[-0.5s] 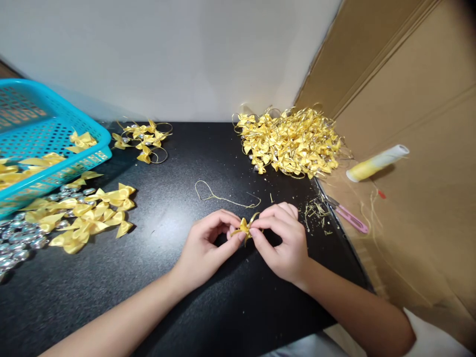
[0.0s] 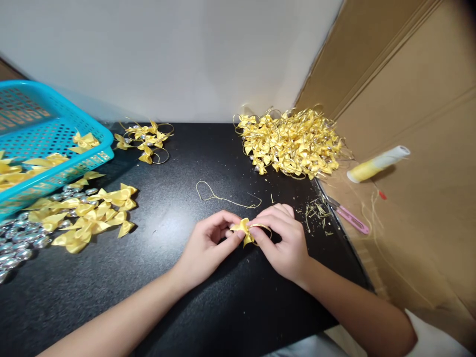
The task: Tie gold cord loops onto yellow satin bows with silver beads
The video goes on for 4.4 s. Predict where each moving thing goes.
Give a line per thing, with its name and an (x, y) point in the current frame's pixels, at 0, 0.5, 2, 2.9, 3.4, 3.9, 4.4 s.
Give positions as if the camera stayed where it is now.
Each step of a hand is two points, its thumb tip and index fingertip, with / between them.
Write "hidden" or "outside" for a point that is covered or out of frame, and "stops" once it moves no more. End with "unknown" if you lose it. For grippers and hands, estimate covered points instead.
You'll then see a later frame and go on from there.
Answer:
left hand: (246, 232)/(243, 231) (244, 226)/(240, 234) (245, 233)/(237, 235) (240, 237)/(238, 242) (239, 231)/(237, 245) (242, 234)/(237, 250) (240, 235)/(235, 252)
right hand: (254, 225)/(251, 232) (259, 233)/(257, 223) (256, 232)/(259, 243) (254, 231)/(260, 244) (256, 234)/(263, 246) (252, 237)/(261, 249) (254, 238)/(262, 249)

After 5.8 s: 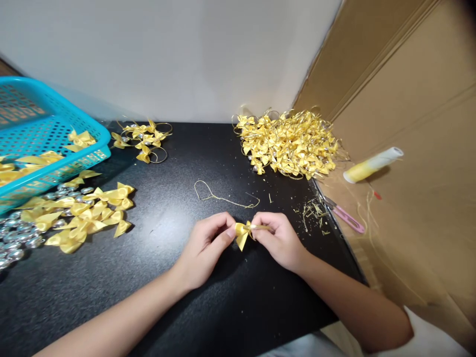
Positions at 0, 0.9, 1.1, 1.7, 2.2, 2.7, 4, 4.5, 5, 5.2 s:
yellow satin bow with gold loop and silver bead: (243, 233) (242, 235) (243, 241) (236, 237) (235, 237) (237, 238) (244, 232) (243, 234) (246, 227) (262, 220)
left hand: (236, 228)/(232, 244) (234, 223)/(230, 243) (238, 227)/(235, 247) (231, 225)/(227, 239) (231, 227)/(226, 240) (233, 228)/(227, 242) (236, 241)/(238, 249) (236, 225)/(231, 244) (230, 216)/(230, 237) (227, 214)/(229, 234)
right hand: (251, 231)/(259, 241) (254, 222)/(256, 244) (252, 223)/(252, 241) (253, 219)/(252, 228) (242, 236)/(240, 232) (243, 230)/(244, 238) (247, 240)/(253, 239) (249, 228)/(256, 241) (257, 214)/(257, 225) (266, 206)/(273, 220)

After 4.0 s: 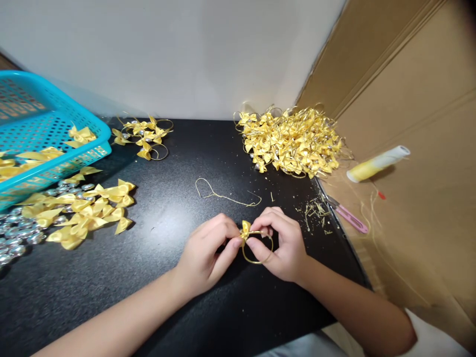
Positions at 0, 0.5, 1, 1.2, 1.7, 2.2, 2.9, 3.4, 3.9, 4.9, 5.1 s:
yellow satin bow with gold loop and silver bead: (245, 231) (244, 232) (247, 226) (264, 219) (252, 219) (243, 225) (277, 108) hidden hidden hidden hidden
left hand: (237, 240)/(240, 248) (238, 223)/(233, 243) (231, 215)/(231, 236) (228, 212)/(230, 232) (246, 236)/(241, 243) (242, 225)/(239, 239) (238, 223)/(233, 238) (238, 225)/(232, 239) (239, 224)/(234, 236) (239, 229)/(235, 238) (238, 230)/(234, 238)
right hand: (249, 239)/(255, 238) (250, 227)/(257, 240) (259, 213)/(259, 223) (268, 204)/(275, 218) (262, 204)/(266, 218) (252, 216)/(254, 227) (283, 89)/(289, 88) (281, 99)/(286, 96) (248, 97)/(252, 93) (160, 140)/(162, 129) (146, 133)/(150, 124)

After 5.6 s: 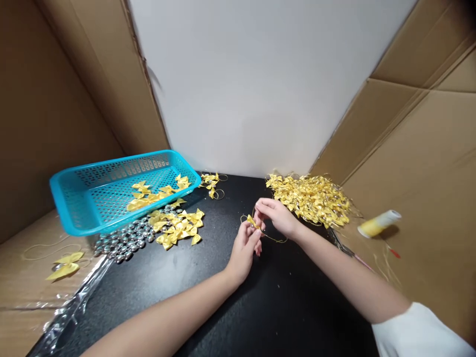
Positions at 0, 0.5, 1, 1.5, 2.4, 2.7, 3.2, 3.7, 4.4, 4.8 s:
yellow satin bow with gold loop and silver bead: (251, 221) (274, 242) (276, 239) (275, 245) (279, 242) (277, 242) (271, 224) (276, 154) (266, 155) (264, 157)
left hand: (260, 228)/(260, 227) (277, 243)/(273, 248) (279, 248)/(274, 242) (277, 243)/(273, 239) (275, 244)/(269, 247) (271, 241)/(266, 245) (266, 223)/(261, 227) (273, 155)/(272, 161) (260, 162)/(264, 162) (255, 162)/(260, 163)
right hand: (253, 202)/(258, 217) (294, 231)/(295, 242) (286, 235)/(284, 232) (279, 245)/(276, 243) (285, 251)/(282, 259) (298, 253)/(294, 265) (299, 230)/(293, 228) (279, 156)/(282, 160) (277, 153)/(273, 154) (271, 157)/(270, 159)

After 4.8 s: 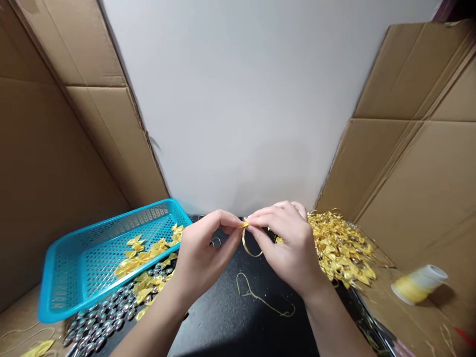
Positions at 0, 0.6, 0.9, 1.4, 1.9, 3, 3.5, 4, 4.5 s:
yellow satin bow with gold loop and silver bead: (244, 225) (242, 216) (242, 220) (242, 221) (248, 224) (248, 228) (255, 232) (262, 344) outside
left hand: (236, 229)/(239, 232) (236, 217)/(230, 223) (241, 222)/(238, 227) (243, 223)/(238, 231) (241, 221)/(237, 227) (244, 225)/(240, 231) (252, 229)/(247, 237) (256, 334)/(249, 342) outside
right hand: (252, 226)/(249, 229) (268, 207)/(265, 209) (247, 221)/(241, 223) (247, 222)/(242, 225) (259, 211)/(259, 220) (253, 221)/(251, 227) (260, 223)/(260, 228) (269, 322)/(261, 316) (270, 351)/outside

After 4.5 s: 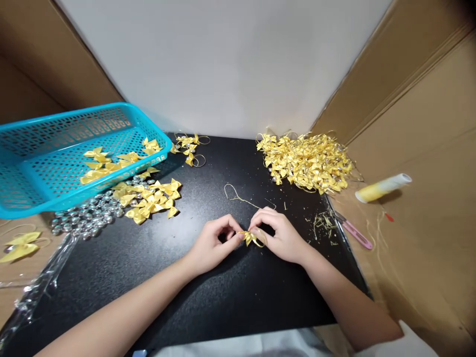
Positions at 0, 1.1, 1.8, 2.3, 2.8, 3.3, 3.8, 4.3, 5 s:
yellow satin bow with gold loop and silver bead: (249, 238) (245, 233) (245, 231) (242, 229) (243, 237) (244, 237) (235, 233) (245, 231) (242, 228)
left hand: (244, 234)/(240, 239) (239, 233)/(240, 231) (239, 236)/(239, 237) (238, 233)/(237, 241) (240, 236)/(239, 244) (241, 241)/(239, 248) (226, 229)/(224, 239) (239, 231)/(239, 239) (233, 226)/(232, 236)
right hand: (250, 230)/(253, 237) (244, 241)/(245, 231) (246, 235)/(246, 232) (249, 232)/(247, 235) (248, 235)/(247, 236) (248, 240)/(257, 250) (255, 231)/(264, 246) (247, 238)/(244, 224) (250, 230)/(245, 231)

